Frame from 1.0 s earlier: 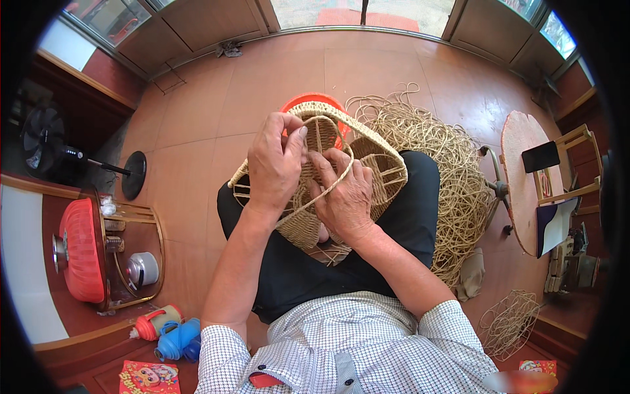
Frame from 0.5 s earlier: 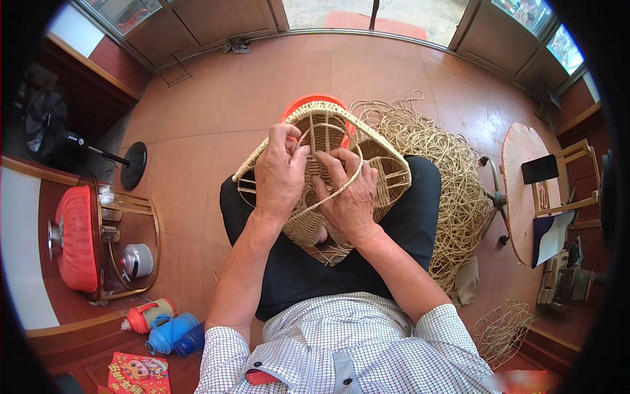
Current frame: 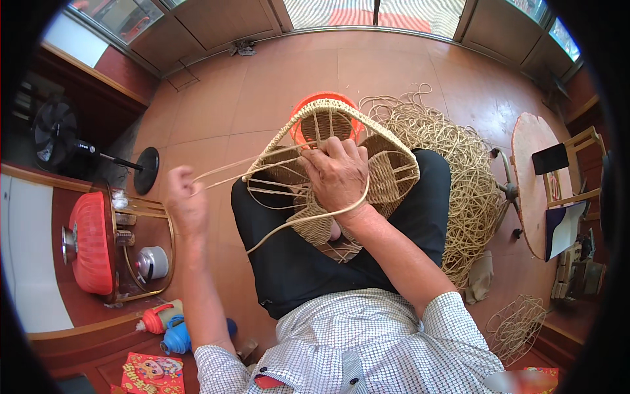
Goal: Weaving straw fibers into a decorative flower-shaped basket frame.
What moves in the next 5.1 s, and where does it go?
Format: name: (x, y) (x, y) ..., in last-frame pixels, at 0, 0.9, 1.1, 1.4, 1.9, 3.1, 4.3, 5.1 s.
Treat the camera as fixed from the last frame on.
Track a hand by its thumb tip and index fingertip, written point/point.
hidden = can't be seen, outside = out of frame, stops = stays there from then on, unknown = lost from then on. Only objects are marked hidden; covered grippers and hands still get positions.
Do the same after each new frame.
long straw strand: (285, 167) (233, 224) (235, 213) (239, 255) (233, 200) (339, 103) (454, 180) (427, 152)
left hand: (193, 183)/(186, 170) (157, 313)/(158, 317) (186, 296)/(187, 298) (197, 263)/(199, 264) (285, 180)/(284, 177) (327, 155)/(327, 147) (364, 146)/(358, 142) (359, 138)/(351, 131)
right hand: (303, 161)/(307, 156) (298, 152)/(276, 117) (296, 147)/(277, 114) (297, 151)/(287, 113) (335, 139)/(328, 127) (341, 145)/(345, 100) (535, 223)/(537, 228) (479, 199)/(494, 180)

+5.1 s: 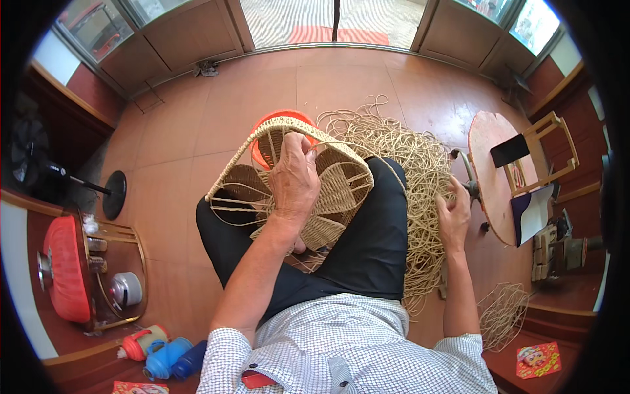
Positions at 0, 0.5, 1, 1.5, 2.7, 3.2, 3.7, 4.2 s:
long straw strand: (379, 159) (342, 162) (289, 152) (220, 209) (321, 189) (308, 170) (301, 175) (291, 182)
left hand: (313, 152)/(304, 145) (309, 150)/(304, 143) (278, 169)/(270, 165) (114, 273)/(120, 283) (290, 163)/(294, 165) (288, 154)/(281, 151) (240, 159)/(236, 157) (270, 114)/(271, 113)
right hand: (439, 198)/(452, 178) (347, 189)/(346, 174) (305, 173)/(307, 161) (313, 161)/(315, 158) (310, 158)/(310, 160) (306, 167)/(307, 161) (296, 185)/(289, 163) (288, 195)/(286, 160)

